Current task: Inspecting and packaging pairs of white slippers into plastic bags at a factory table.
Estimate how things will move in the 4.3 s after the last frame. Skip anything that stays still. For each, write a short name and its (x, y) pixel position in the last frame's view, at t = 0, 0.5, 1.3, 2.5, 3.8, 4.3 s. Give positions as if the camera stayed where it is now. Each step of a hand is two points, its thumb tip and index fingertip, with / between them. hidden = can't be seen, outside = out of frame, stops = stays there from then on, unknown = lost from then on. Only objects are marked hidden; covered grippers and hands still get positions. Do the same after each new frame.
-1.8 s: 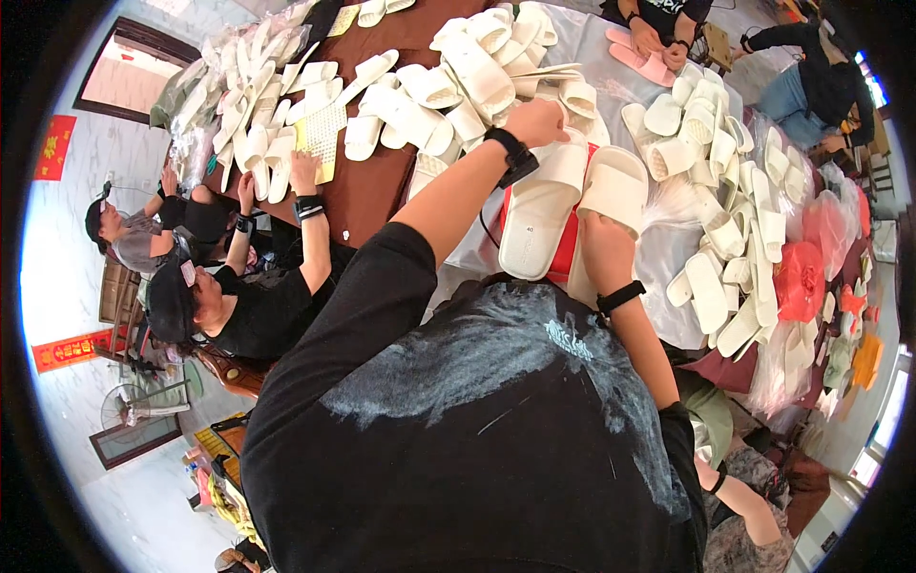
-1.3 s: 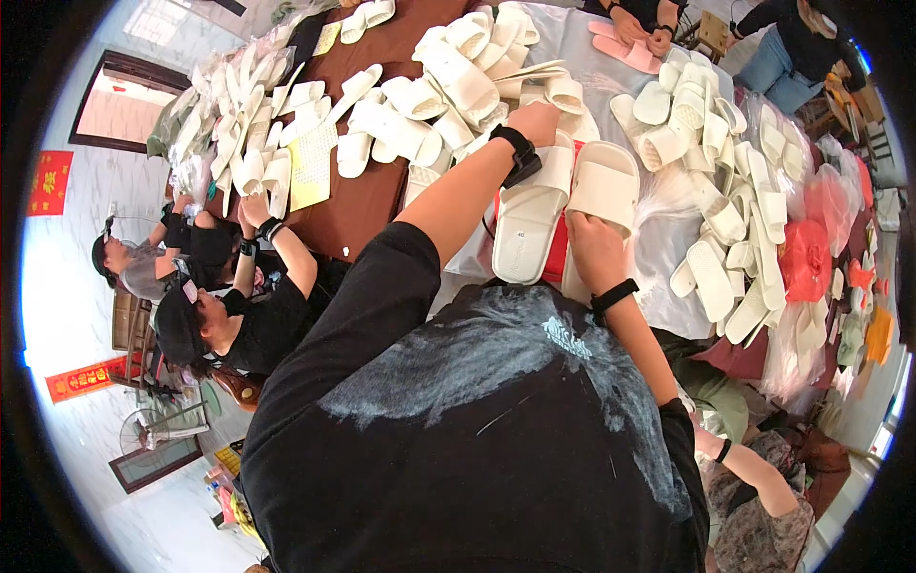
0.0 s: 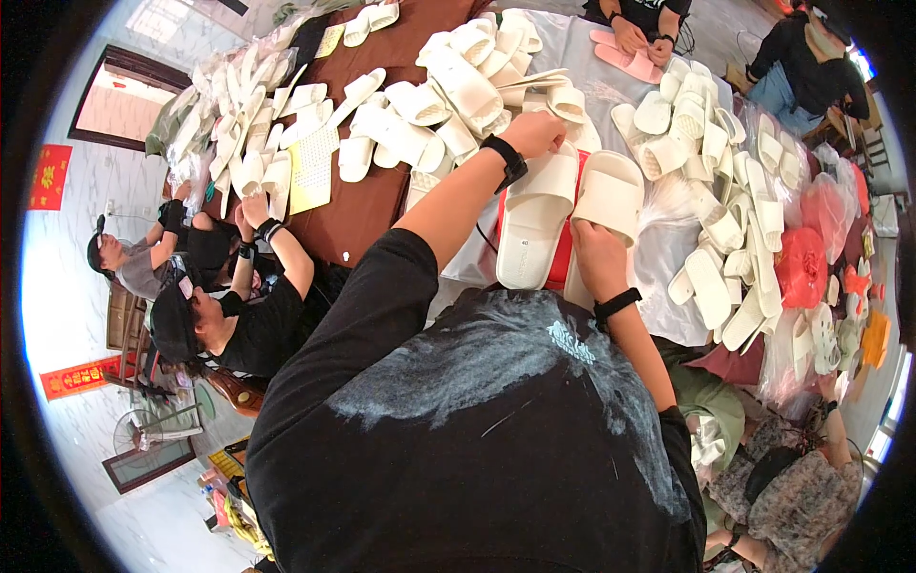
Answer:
left hand: (554, 149)/(554, 144) (558, 131)/(556, 128) (557, 132)/(557, 127) (529, 140)/(528, 131) (585, 156)/(573, 153) (583, 154)/(580, 146)
right hand: (573, 229)/(579, 230) (575, 231)/(582, 231) (576, 239)/(583, 237) (601, 233)/(601, 231) (597, 240)/(599, 236) (591, 234)/(596, 234)

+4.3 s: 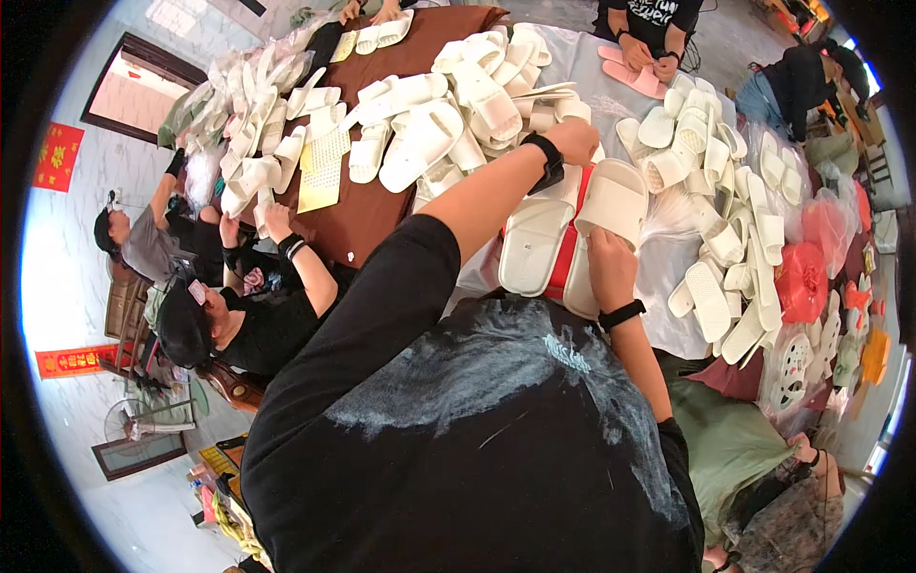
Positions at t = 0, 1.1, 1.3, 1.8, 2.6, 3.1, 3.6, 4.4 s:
white slide slipper: (607, 232) (594, 248) stops
left hand: (585, 165)/(583, 157) (593, 149)/(583, 145) (587, 142)/(577, 141) (584, 138)/(580, 137) (583, 145)/(589, 147) (589, 162)/(585, 163) stops
right hand: (591, 241)/(596, 241) (606, 162)/(611, 155) (595, 153)/(598, 151) (590, 150)/(590, 153) (604, 147)/(597, 150) (600, 151)/(599, 155) stops

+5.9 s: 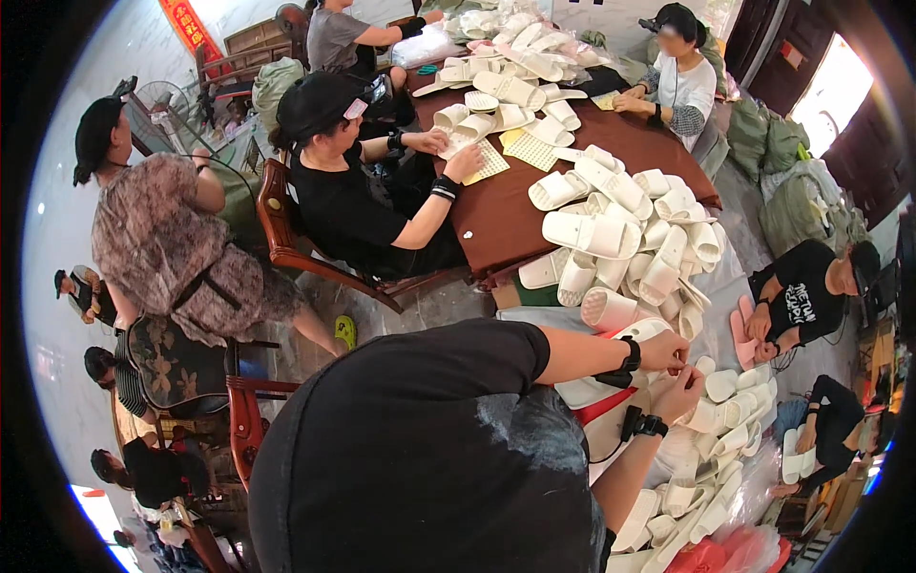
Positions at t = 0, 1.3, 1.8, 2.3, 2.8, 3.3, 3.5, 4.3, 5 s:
white slide slipper: (590, 387) (590, 387) (590, 387) (590, 387) (602, 365) (620, 386) (675, 435) (643, 486) (643, 486)
white slide slipper: (615, 424) (615, 424) (615, 424) (615, 424) (627, 401) (640, 418) (679, 469) (654, 522) (654, 522)
left hand: (681, 368)/(679, 364) (674, 359)/(673, 359) (703, 325)/(705, 326) (679, 334)/(698, 327) (630, 387)/(674, 372) (661, 405)/(695, 404) (705, 464)/(739, 456) (634, 467)/(659, 467) (585, 357)/(585, 360)
right hand: (690, 367)/(686, 368) (685, 366)/(683, 366) (685, 369)/(704, 358) (697, 481)/(681, 477) (611, 520)/(595, 523) (564, 504)/(553, 507) (563, 503)/(554, 507) (618, 490)/(610, 496) (628, 431)/(626, 448)

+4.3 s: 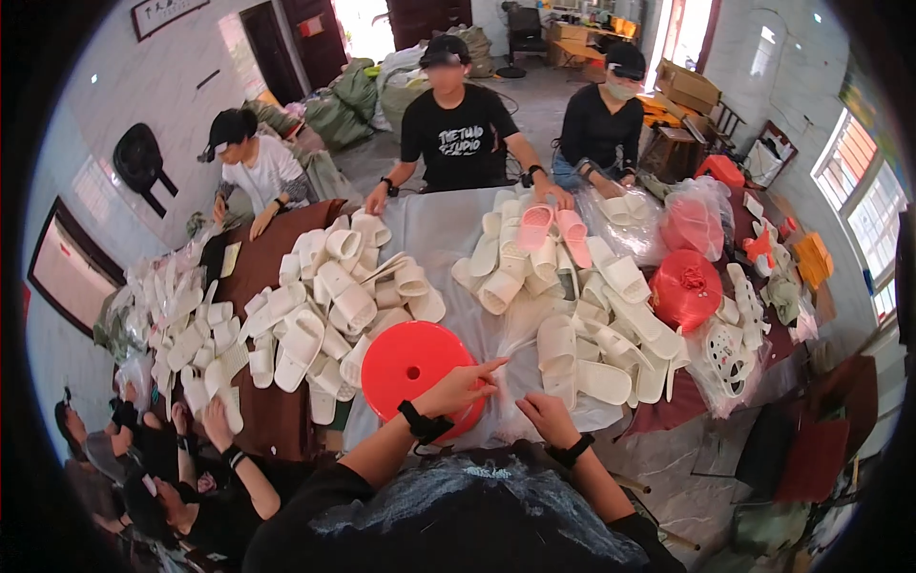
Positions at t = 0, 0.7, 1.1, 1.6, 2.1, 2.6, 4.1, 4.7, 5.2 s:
white quilted slipper: hidden hidden hidden hidden (267, 305) (330, 348) (436, 373) (403, 364) (385, 339)
white quilted slipper: hidden hidden hidden hidden (279, 315) (369, 354) (422, 348) (442, 366) (439, 366)
left hand: (492, 389)/(504, 362) (363, 413)/(370, 413) (327, 407)/(333, 406) (292, 351)/(282, 341) (248, 308)/(242, 297) (286, 347)/(297, 313) (421, 375)/(425, 364) (375, 354)/(386, 348) (398, 373)/(366, 334)
right hand: (519, 405)/(528, 411) (449, 391)/(468, 394) (500, 285)/(498, 296) (482, 361)/(488, 377) (467, 370)/(476, 384) (452, 341)/(446, 348) (493, 349)/(490, 363) (588, 331)/(570, 350) (470, 349)/(493, 349)

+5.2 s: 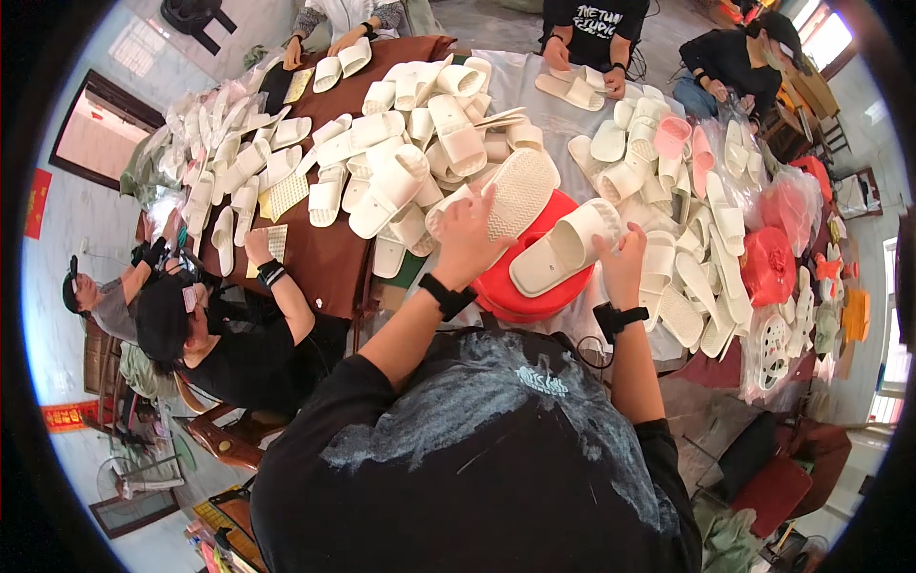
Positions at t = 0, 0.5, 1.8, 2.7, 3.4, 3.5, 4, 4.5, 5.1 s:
white quilted slipper: (508, 198) (502, 218) (504, 226) stops
left hand: (510, 241)/(485, 186) (487, 236)/(493, 204) (506, 272)/(520, 257) (502, 265)/(512, 259) (504, 240)/(510, 235) (506, 243)/(511, 237) (502, 238)/(509, 236) (504, 243)/(514, 238) (503, 237)/(509, 232)
right hand: (597, 238)/(618, 246) (572, 239)/(595, 229) (586, 310)/(586, 303) (566, 329)/(569, 322) (585, 323)/(584, 315) (584, 325)/(579, 314) (574, 325)/(574, 321) (578, 314)/(577, 307) (548, 318)/(553, 316)

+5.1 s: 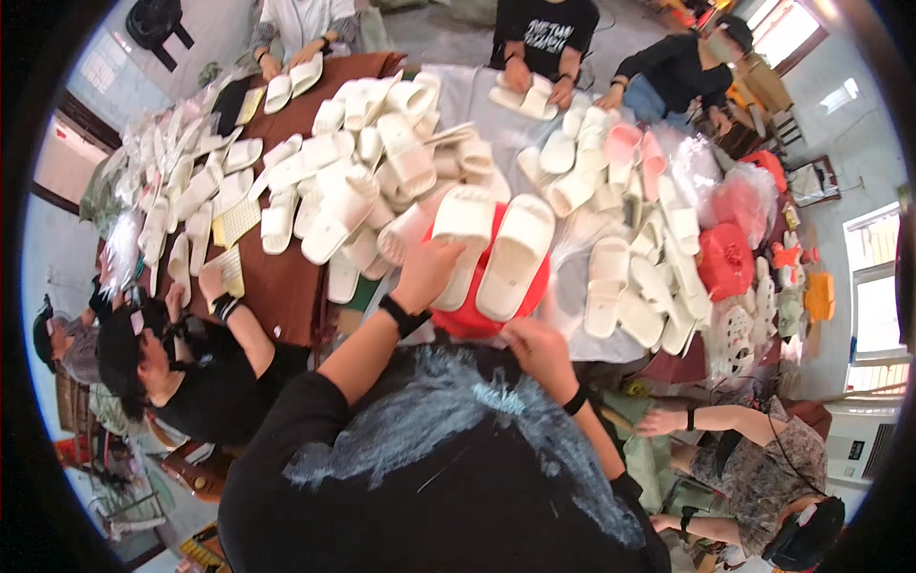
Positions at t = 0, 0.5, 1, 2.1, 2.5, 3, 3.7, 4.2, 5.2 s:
left hand: (456, 256)/(462, 251) (462, 252)/(468, 246) (465, 260)/(476, 249) (490, 308)/(500, 296) (489, 316)/(494, 308) (483, 316)/(495, 305) (478, 306)/(479, 303) (480, 298)/(481, 294) (442, 197)/(442, 190)
right hand: (507, 334)/(511, 332) (504, 332)/(508, 331) (505, 332)/(507, 332) (516, 307)/(518, 304) (514, 316)/(516, 314) (518, 317)/(520, 316) (516, 323)/(520, 320) (512, 327)/(519, 328) (504, 268)/(512, 270)

